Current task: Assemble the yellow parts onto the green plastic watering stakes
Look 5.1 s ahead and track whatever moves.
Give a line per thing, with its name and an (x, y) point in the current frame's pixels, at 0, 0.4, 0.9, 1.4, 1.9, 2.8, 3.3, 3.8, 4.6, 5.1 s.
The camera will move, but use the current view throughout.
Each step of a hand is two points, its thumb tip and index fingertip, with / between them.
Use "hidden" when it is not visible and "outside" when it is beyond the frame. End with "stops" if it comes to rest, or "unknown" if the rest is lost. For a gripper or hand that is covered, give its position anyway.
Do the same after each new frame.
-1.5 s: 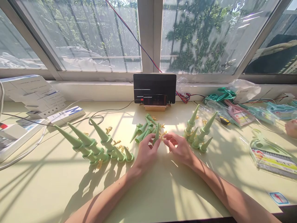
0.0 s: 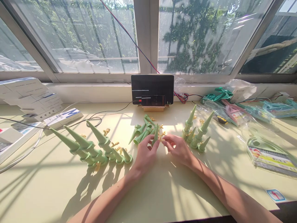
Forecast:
green plastic watering stake: (155, 135) (156, 135) (156, 135) (156, 135) (156, 135) (155, 131) (151, 123) (151, 126) (155, 129) (155, 128)
small yellow valve: (161, 139) (161, 139) (161, 139) (161, 139) (161, 139) (161, 134) (156, 128) (156, 131) (160, 132) (160, 131)
left hand: (160, 140)/(161, 140) (160, 139)/(160, 140) (160, 140)/(161, 141) (160, 140)/(161, 141) (160, 140)/(161, 141) (161, 135)/(162, 137) (155, 126)/(157, 129) (154, 129)/(157, 131) (160, 131)/(160, 133) (160, 132)/(161, 134)
right hand: (163, 141)/(162, 143) (162, 142)/(161, 141) (162, 142)/(161, 141) (163, 141)/(162, 145) (163, 142)/(163, 145) (163, 134)/(161, 135) (159, 126)/(157, 127) (158, 131)/(156, 132) (160, 133)/(162, 134) (160, 133)/(163, 135)

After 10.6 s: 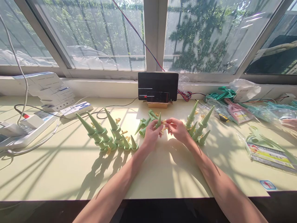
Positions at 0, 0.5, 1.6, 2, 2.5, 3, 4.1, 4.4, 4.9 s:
green plastic watering stake: (159, 121) (158, 122) (159, 121) (159, 121) (160, 124) (165, 126) (167, 125) (166, 128) (159, 123)
left hand: (165, 125)/(163, 124) (166, 124)/(164, 125) (166, 125)/(163, 125) (165, 125)/(163, 125) (165, 127)/(165, 126) (168, 131)/(166, 125) (177, 148)/(174, 154) (178, 150)/(173, 155) (179, 150)/(177, 156)
right hand: (164, 124)/(165, 125) (164, 124)/(166, 127) (164, 124)/(166, 129) (164, 124)/(165, 129) (166, 121)/(166, 121) (168, 120)/(169, 124) (169, 120)/(170, 124) (167, 122)/(169, 126) (161, 118)/(163, 121)

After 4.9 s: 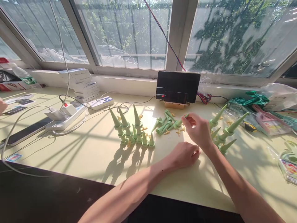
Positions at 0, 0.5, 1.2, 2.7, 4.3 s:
green plastic watering stake: (179, 123) (151, 118) (144, 126) (145, 132) (145, 134)
right hand: (183, 118)/(183, 121) (150, 111)/(156, 117) (140, 123)/(147, 128) (143, 130)/(148, 135) (149, 120)/(155, 121)

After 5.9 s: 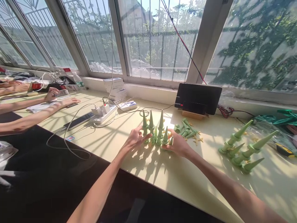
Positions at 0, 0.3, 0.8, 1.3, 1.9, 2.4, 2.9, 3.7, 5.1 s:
left hand: (153, 134)/(148, 132) (154, 139)/(147, 138) (154, 141)/(149, 141) (156, 142)/(151, 144) (151, 147)/(154, 139) (156, 149)/(154, 142) (159, 148)/(157, 140) (159, 146)/(154, 141) (206, 182)/(202, 179)
right hand: (163, 146)/(165, 131) (163, 147)/(165, 129) (163, 148)/(164, 129) (164, 147)/(163, 129) (163, 147)/(163, 129) (164, 147)/(163, 128) (165, 147)/(161, 131) (165, 147)/(160, 133) (189, 136)/(187, 131)

